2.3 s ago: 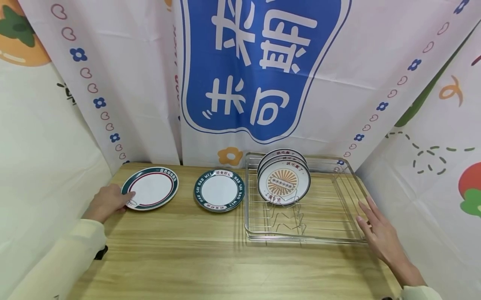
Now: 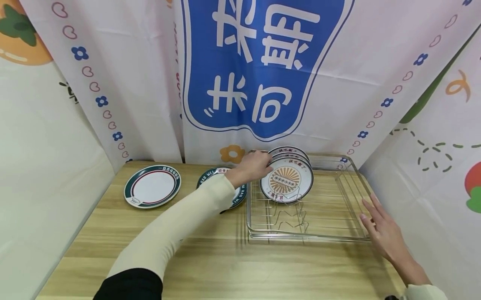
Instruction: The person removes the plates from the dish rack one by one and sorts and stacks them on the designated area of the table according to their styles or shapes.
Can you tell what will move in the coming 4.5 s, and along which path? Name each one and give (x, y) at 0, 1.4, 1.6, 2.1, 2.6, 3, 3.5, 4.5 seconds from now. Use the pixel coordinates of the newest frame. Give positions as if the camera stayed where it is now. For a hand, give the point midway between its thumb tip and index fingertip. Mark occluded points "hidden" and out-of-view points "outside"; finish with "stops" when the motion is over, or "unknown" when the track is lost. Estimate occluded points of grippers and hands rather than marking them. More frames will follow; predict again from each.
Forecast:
white plate with orange sunburst: (286, 180) (287, 180) (287, 178) (284, 167) (266, 158) (236, 165) (206, 190) (181, 230)
left hand: (262, 168) (266, 173) (264, 171) (259, 164) (240, 154) (210, 162) (178, 185) (154, 222)

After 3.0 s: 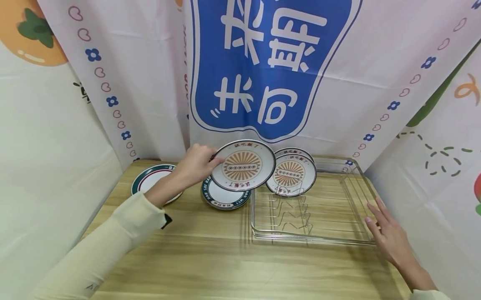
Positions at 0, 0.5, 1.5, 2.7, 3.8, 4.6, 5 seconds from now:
white plate with orange sunburst: (242, 165) (213, 189) (189, 227) (192, 239) (200, 235) stops
left hand: (216, 162) (185, 184) (161, 220) (158, 239) (180, 197) (257, 158) (269, 157)

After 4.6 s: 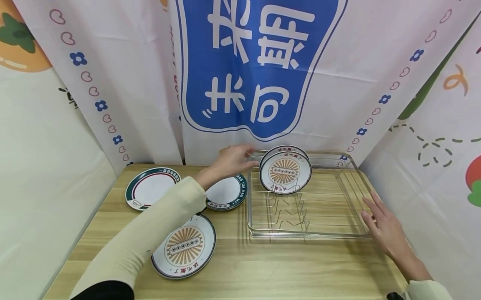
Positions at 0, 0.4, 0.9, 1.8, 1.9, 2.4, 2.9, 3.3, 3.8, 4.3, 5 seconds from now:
white plate with orange sunburst: (286, 172) (286, 172) (285, 172) (286, 172) (286, 171) (288, 165) (282, 155) (265, 150) (224, 164) (185, 196) (170, 229)
left hand: (251, 157) (263, 156) (272, 160) (268, 166) (268, 166) (269, 161) (262, 151) (245, 144) (201, 161) (157, 196) (146, 226)

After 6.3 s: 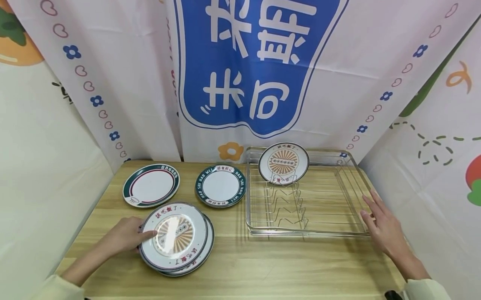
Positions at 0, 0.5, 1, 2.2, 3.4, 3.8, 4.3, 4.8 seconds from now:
white plate with orange sunburst: (174, 236) (177, 239) (182, 239) (188, 241) stops
left hand: (149, 234) (150, 238) (153, 241) (172, 205) (260, 149) (266, 153) stops

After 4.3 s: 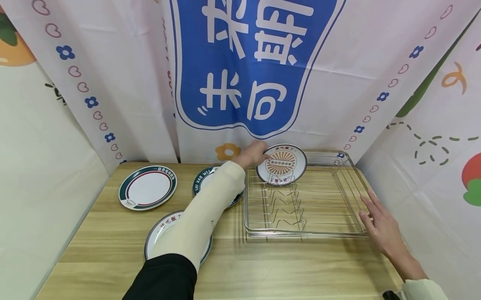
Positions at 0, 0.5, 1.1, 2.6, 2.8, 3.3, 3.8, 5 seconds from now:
white plate with orange sunburst: (282, 164) (279, 161) (269, 144) (175, 198) (170, 211) (165, 228) (167, 236) (177, 243)
left hand: (262, 158) (262, 155) (248, 140) (147, 199) (143, 211) (140, 226) (143, 230) (150, 237)

